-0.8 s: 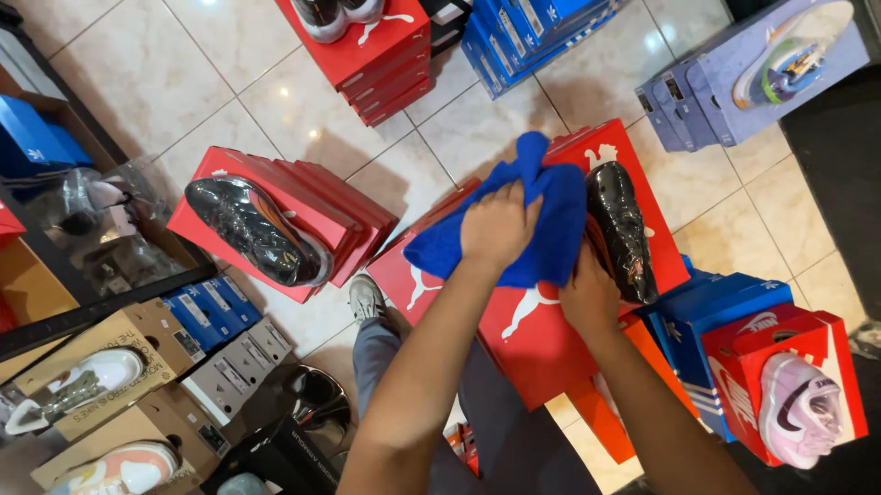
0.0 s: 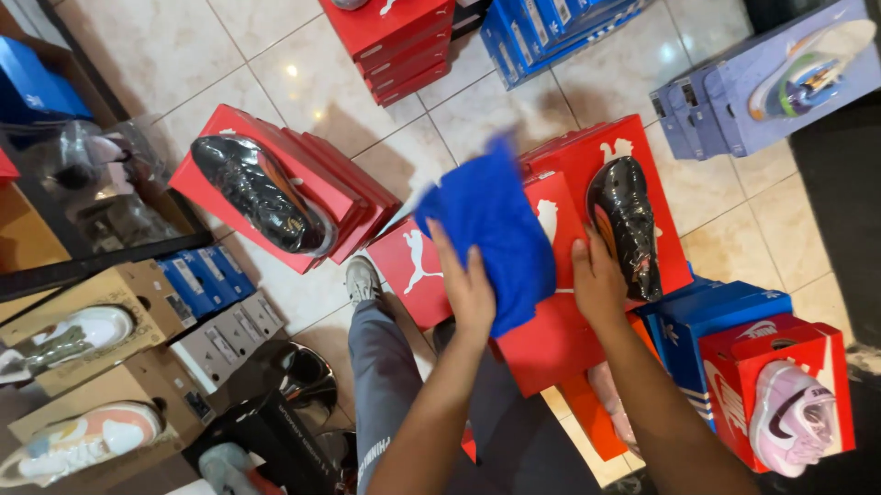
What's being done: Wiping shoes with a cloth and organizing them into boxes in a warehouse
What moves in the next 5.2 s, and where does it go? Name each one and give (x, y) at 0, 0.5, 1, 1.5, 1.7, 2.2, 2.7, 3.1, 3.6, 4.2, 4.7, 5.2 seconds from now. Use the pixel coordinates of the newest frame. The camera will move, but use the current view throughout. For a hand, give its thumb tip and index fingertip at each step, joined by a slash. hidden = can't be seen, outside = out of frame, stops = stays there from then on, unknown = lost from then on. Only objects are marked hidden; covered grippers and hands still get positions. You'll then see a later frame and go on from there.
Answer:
blue cloth: (493, 237) (498, 286) (516, 342) (781, 248) (767, 292) (762, 321) (796, 341) (736, 256) (759, 291) (761, 331) (757, 325) (477, 282)
red Puma shoebox: (534, 286) (528, 273) (533, 271) (592, 256) (620, 239) (626, 250) (627, 260) (620, 280) (620, 280) (621, 266) (588, 255) (659, 312)
left hand: (487, 259)/(452, 229) (492, 302)/(478, 285) (490, 359)/(496, 344) (744, 297)/(739, 269) (743, 314)/(745, 295) (748, 341)/(760, 300) (762, 352)/(789, 322) (715, 293)/(720, 259) (722, 296)/(747, 260) (724, 345)/(759, 308) (712, 330)/(765, 296) (490, 161)/(482, 193)
right hand: (577, 239)/(582, 223) (582, 242)/(584, 224) (592, 246)/(598, 224) (785, 410)/(720, 371) (775, 375)/(748, 335) (746, 369)/(721, 331) (742, 367)/(716, 333) (734, 371)/(709, 339) (735, 373)/(721, 340) (738, 375)/(718, 333) (710, 375)/(704, 348) outside/(774, 399)

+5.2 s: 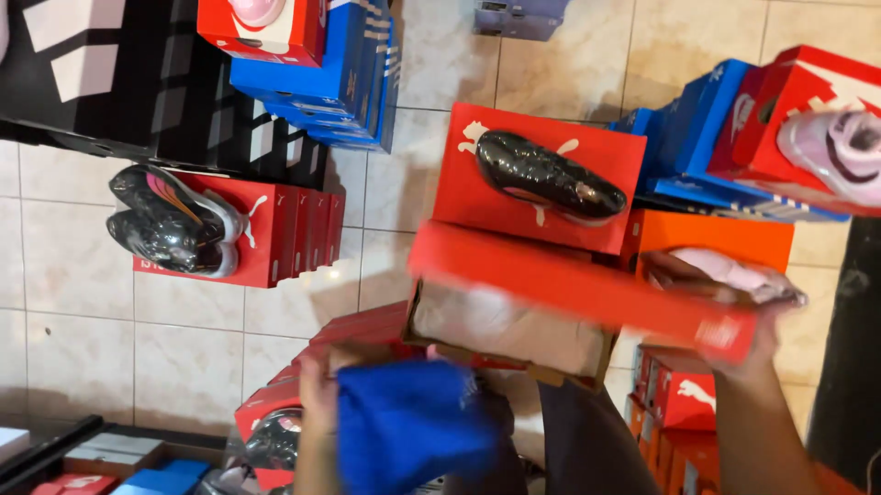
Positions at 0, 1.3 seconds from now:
red Puma shoebox: (530, 309) (730, 460)
right hand: (814, 313)/(688, 251) (805, 483)/(798, 424)

